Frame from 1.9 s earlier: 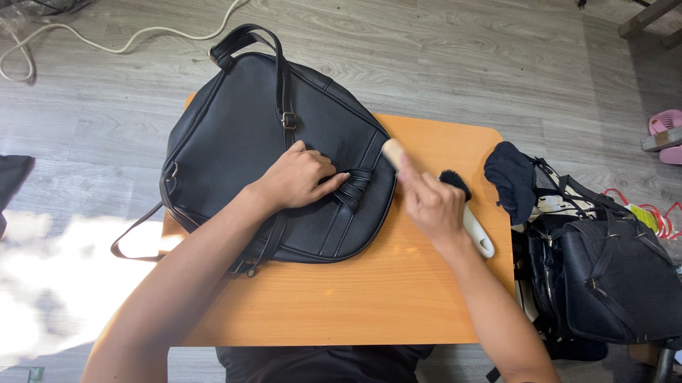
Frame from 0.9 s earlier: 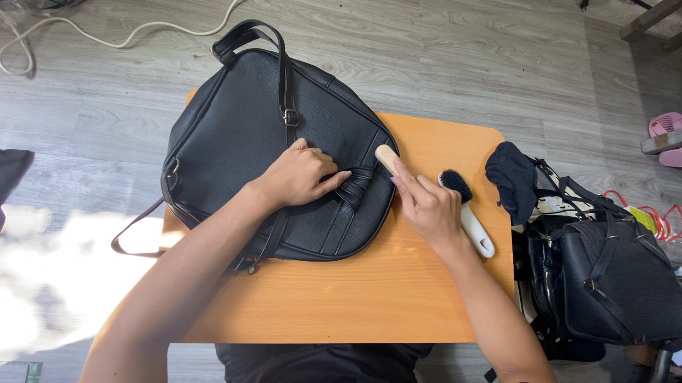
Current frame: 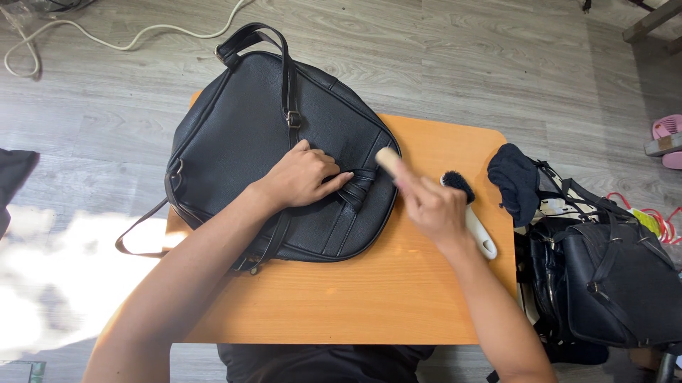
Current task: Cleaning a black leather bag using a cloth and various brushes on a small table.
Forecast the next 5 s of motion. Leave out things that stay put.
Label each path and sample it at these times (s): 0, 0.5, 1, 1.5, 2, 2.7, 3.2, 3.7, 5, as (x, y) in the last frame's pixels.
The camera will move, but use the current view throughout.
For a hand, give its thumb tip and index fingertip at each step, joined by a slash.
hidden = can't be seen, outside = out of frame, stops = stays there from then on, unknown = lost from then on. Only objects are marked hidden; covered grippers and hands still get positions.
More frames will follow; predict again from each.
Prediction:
small wooden brush: (402, 173) (398, 179) (398, 169) (410, 177) (406, 194) (376, 243) (378, 234) (403, 201) (434, 174)
right hand: (405, 184)/(400, 176) (398, 187)/(388, 170) (397, 177)/(388, 160) (412, 185)/(400, 173) (408, 200)/(397, 196) (381, 250)/(364, 243) (385, 244)/(370, 238) (409, 210)/(403, 190) (437, 179)/(440, 153)

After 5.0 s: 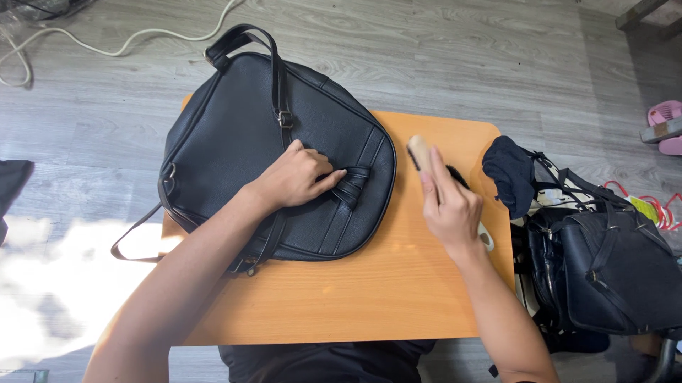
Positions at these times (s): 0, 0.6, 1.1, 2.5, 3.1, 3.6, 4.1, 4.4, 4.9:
small wooden brush: (427, 170) (419, 178) stops
dark cleaning cloth: (508, 172) (508, 172) (507, 163) (377, 196) (346, 241) (385, 161) (358, 218) (325, 271) (488, 141)
right hand: (431, 174)/(433, 149) (419, 192)/(411, 166) (503, 154)/(522, 156) (369, 199)/(369, 186) (342, 261)/(339, 237) (376, 166)/(379, 154) (355, 242)/(363, 219) (323, 276)/(312, 259) (481, 146)/(492, 129)

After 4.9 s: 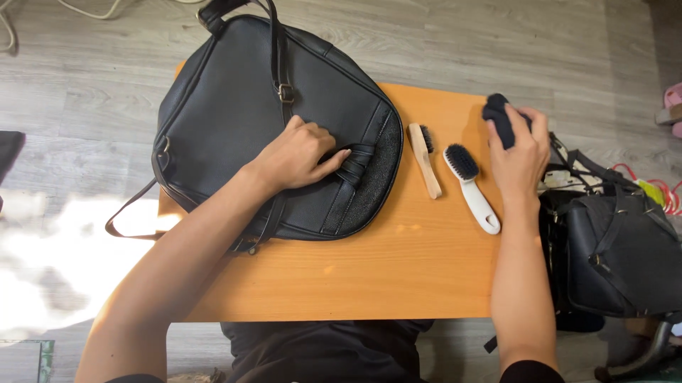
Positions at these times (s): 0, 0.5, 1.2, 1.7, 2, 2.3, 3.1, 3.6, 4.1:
black leather backpack: (278, 129) (280, 130) (280, 132) (277, 139) (272, 138) (279, 124) (291, 130) (313, 164) (313, 164)
left hand: (347, 155)/(319, 159) (391, 249)/(400, 210) (410, 224)/(412, 183) (373, 204)/(370, 191) (371, 222)/(363, 198) (357, 191)/(379, 171) (167, 120)/(153, 82) (220, 166)/(215, 145) (384, 265)/(397, 196)
right hand: (493, 124)/(506, 106) (498, 120)/(525, 99) (502, 122)/(526, 104) (504, 123)/(528, 104) (507, 123)/(533, 104) (507, 123)/(533, 105) (506, 125)/(530, 105) (499, 128)/(518, 108) (511, 130)/(525, 113)

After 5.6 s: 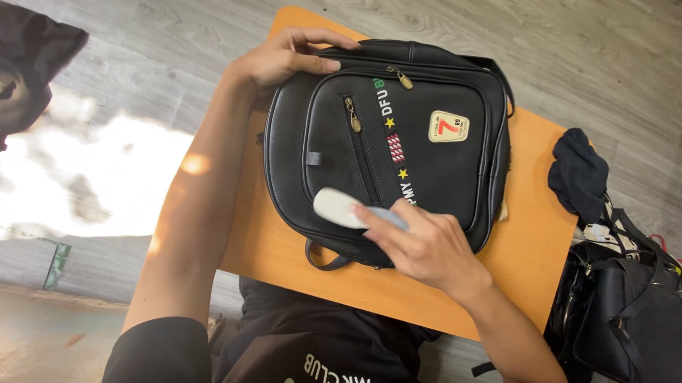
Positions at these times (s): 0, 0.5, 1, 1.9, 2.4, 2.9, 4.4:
white plastic brush with black bristles: (364, 215) (359, 201) (374, 107) (371, 152) (405, 142) (382, 215) (425, 214)
right hand: (374, 231)/(357, 208) (366, 219)/(351, 199) (375, 128)/(367, 96) (372, 174)/(362, 142) (410, 161)/(402, 130) (387, 236)/(368, 206) (423, 233)/(418, 201)

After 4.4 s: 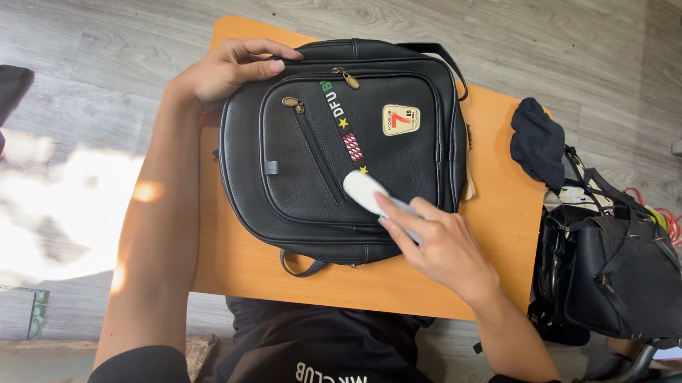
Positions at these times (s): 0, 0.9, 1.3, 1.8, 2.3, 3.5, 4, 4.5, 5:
white plastic brush with black bristles: (386, 205) (428, 119) (363, 127) (355, 105) (301, 118) (392, 166) (441, 158) (400, 171) (340, 127)
left hand: (282, 69)/(297, 59) (279, 70)/(295, 59) (278, 69)/(294, 58) (277, 68)/(294, 58) (275, 52)/(298, 50) stops
right hand: (389, 225)/(379, 194) (420, 133)/(422, 103) (363, 147)/(358, 113) (350, 123)/(346, 91) (307, 135)/(293, 105) (392, 184)/(386, 150) (437, 170)/(439, 140) (403, 189)/(396, 155) (342, 146)/(331, 115)

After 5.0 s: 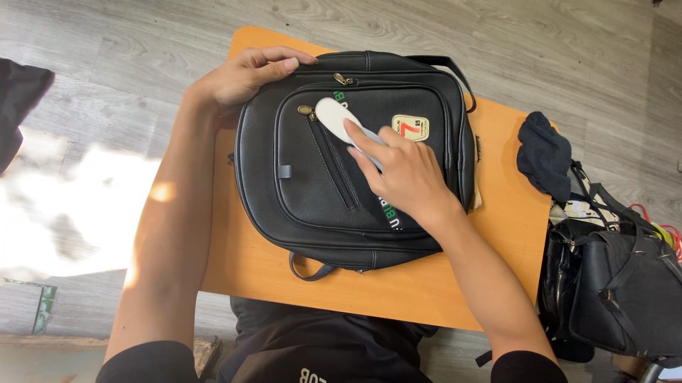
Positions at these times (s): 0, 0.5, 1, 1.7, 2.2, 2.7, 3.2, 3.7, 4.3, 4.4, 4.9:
white plastic brush with black bristles: (354, 134) (389, 226) (324, 134) (335, 148) (368, 228) (414, 233) (312, 196) (312, 128) (342, 115) (368, 124) (378, 181)
right hand: (355, 153)/(345, 122) (393, 247)/(380, 213) (324, 156)/(316, 121) (332, 168)/(326, 135) (372, 248)/(359, 214) (419, 246)/(405, 219) (314, 212)/(298, 184) (315, 139)/(308, 110) (341, 127)/(340, 98) (366, 136)/(367, 108) (378, 194)/(368, 168)

